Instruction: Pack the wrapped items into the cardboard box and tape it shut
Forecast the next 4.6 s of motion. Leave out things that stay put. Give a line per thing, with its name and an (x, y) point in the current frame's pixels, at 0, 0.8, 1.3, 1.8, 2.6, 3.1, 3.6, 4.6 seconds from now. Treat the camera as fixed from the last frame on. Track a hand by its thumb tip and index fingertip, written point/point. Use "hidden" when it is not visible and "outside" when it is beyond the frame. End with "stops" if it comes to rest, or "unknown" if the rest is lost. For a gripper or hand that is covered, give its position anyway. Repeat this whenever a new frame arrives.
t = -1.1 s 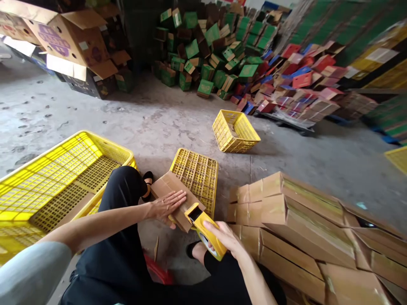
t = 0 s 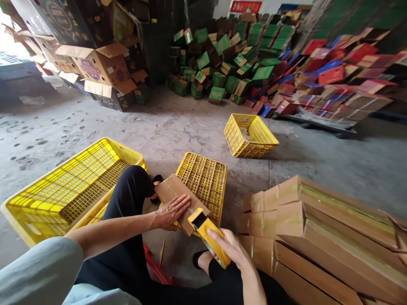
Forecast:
yellow tape dispenser: (210, 237) (215, 244) hidden hidden (220, 251) (224, 258) (226, 256) (228, 258)
left hand: (180, 233)/(191, 203) (180, 235)/(193, 208) (181, 240)/(196, 213) (181, 239)/(196, 212) (184, 247)/(199, 218) (186, 253)/(202, 223) (188, 254)/(203, 225) (189, 249)/(206, 220)
right hand: (209, 228)/(211, 239) (214, 236)/(215, 246) unknown

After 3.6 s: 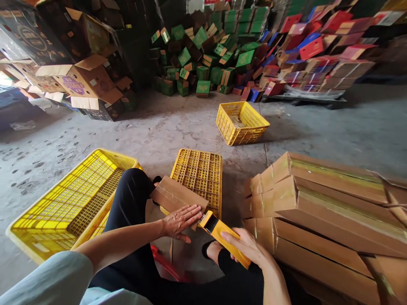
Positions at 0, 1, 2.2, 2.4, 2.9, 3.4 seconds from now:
small brown cardboard box: (179, 202) (176, 204) (178, 204) (179, 203) (186, 207) (166, 200)
yellow tape dispenser: (225, 239) (228, 240) (217, 229) (218, 230) (198, 214) (195, 205)
left hand: (190, 244)/(201, 214) (192, 239)/(204, 209) (164, 179)/(162, 185) (162, 175)/(163, 185) (167, 178)/(176, 178) (160, 220)/(171, 187)
right hand: (222, 231)/(225, 240) (221, 232)/(228, 241) (210, 221)/(219, 230) (211, 222)/(222, 231) (190, 199)/(203, 214) (183, 192)/(197, 207)

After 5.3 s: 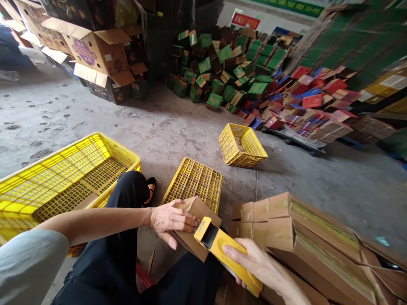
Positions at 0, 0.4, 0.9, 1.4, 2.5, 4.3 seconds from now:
small brown cardboard box: (196, 227) (188, 222) (189, 221) (190, 221) (193, 221) (194, 223)
yellow tape dispenser: hidden (227, 254) (226, 251) (232, 257) (235, 260) (247, 281)
left hand: (177, 254)/(197, 235) (169, 253)/(190, 226) (175, 259)/(195, 228) (174, 258)/(196, 227) (183, 262)/(201, 228) (188, 271)/(210, 237)

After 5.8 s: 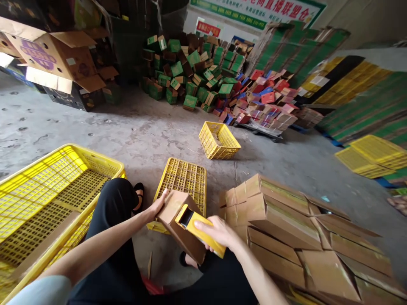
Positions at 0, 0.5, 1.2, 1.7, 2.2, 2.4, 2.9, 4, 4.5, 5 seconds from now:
yellow tape dispenser: (201, 230) (185, 212) (187, 214) (191, 219) (191, 219) (191, 220) (194, 222) (198, 226) (197, 228) (201, 233)
left hand: (168, 188)/(175, 202) (165, 188)/(173, 190) (172, 211)/(176, 194) (173, 219)/(177, 197) (173, 223)/(179, 201) (173, 224)/(179, 201) (175, 231)/(182, 204) (175, 234)/(182, 206) (175, 234)/(183, 206) (177, 236)/(184, 208)
right hand: (194, 223)/(201, 234) (177, 200)/(181, 211) (181, 205)/(185, 217) (185, 208)/(189, 222) (185, 210)/(189, 223) (186, 211)/(189, 223) (188, 214)/(192, 225) (192, 216)/(195, 228) (192, 218)/(196, 230) (196, 221)/(200, 235)

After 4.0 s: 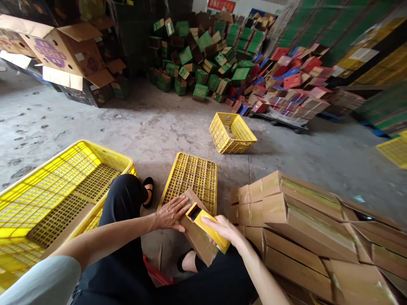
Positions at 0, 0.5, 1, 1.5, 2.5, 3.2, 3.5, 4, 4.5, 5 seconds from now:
small brown cardboard box: (199, 226) (197, 226) (197, 226) (196, 226) (197, 227) (190, 217) stops
yellow tape dispenser: (209, 227) (208, 229) (212, 234) (212, 234) (217, 240) (205, 228) (206, 230) (208, 235) (208, 235) (210, 239)
left hand: (184, 233)/(191, 204) (184, 233)/(192, 204) (187, 235)/(193, 207) (189, 236)/(194, 206) (190, 241)/(198, 211) (181, 232)/(192, 205) (181, 231)/(193, 204) (182, 235)/(194, 207) (183, 236)/(194, 206) (184, 241)/(197, 211)
right hand: (202, 216)/(205, 229) (202, 219)/(206, 231) (206, 222)/(210, 236) (206, 223)/(210, 236) (210, 227)/(214, 241) (201, 216)/(202, 230) (201, 217)/(204, 232) (204, 221)/(206, 236) (202, 222)/(206, 237) (205, 227)/(209, 241)

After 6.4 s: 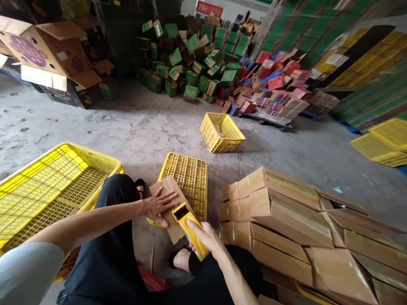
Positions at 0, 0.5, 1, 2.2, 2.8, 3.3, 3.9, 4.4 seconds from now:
yellow tape dispenser: (191, 230) (194, 234) (199, 241) (203, 250) (198, 239) (200, 238) (202, 243) (202, 243)
left hand: (167, 226)/(180, 203) (169, 232)/(182, 206) (171, 232)/(183, 208) (173, 244)/(187, 217) (176, 231)/(188, 210) (177, 233)/(189, 210) (179, 237)/(190, 212) (179, 236)/(190, 213)
right hand: (189, 219)/(189, 231) (190, 219)/(192, 235) (193, 225)/(196, 240) (199, 235)/(201, 250) (195, 225)/(197, 240) (196, 224)/(197, 239) (198, 229)/(199, 243) (200, 230)/(200, 244)

